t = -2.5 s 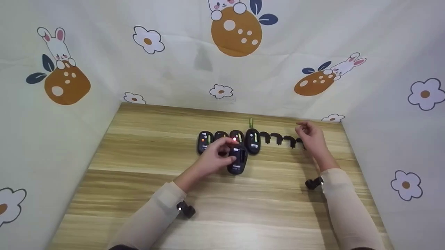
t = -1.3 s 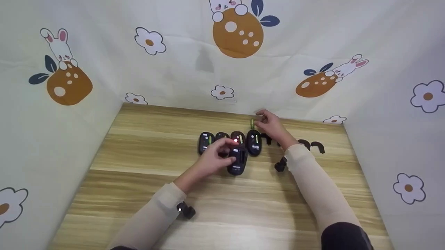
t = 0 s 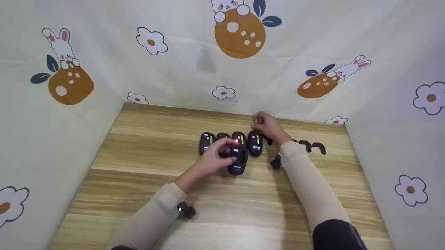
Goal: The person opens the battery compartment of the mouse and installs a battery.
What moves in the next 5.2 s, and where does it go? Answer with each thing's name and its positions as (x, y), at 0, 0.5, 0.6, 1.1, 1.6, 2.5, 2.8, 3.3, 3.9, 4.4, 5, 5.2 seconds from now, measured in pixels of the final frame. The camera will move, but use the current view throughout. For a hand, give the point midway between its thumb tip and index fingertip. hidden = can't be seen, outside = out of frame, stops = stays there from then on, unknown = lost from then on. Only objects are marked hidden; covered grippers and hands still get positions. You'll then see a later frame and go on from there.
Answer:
green AA battery: (255, 122) (259, 120) (260, 119) (262, 117) (262, 123) (257, 139) (255, 143) (249, 149) (246, 154) (245, 155) hidden hidden
right hand: (249, 124) (254, 123) (255, 121) (257, 119) (257, 125) (253, 141) (251, 146) (245, 151) stops

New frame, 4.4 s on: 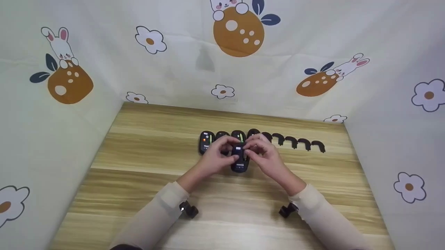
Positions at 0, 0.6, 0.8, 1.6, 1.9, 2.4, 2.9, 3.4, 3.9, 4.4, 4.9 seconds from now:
black wireless mouse: (240, 158) (240, 157) (241, 157) (239, 155) (238, 154) (235, 150) (229, 148) (220, 145) (210, 140) (199, 137) (193, 136)
green AA battery: (245, 153) hidden hidden (243, 151) (242, 150) (239, 146) (233, 144) (225, 141) (214, 136) (204, 133) (197, 132)
left hand: (236, 152) (237, 152) (238, 153) (235, 148) (235, 148) (231, 150) (225, 151) (214, 147) (205, 142) (194, 140) (187, 139)
right hand: (242, 152) (242, 150) (243, 150) (239, 155) (237, 157) (233, 153) (228, 151) (221, 147) (212, 141) (201, 139) (194, 139)

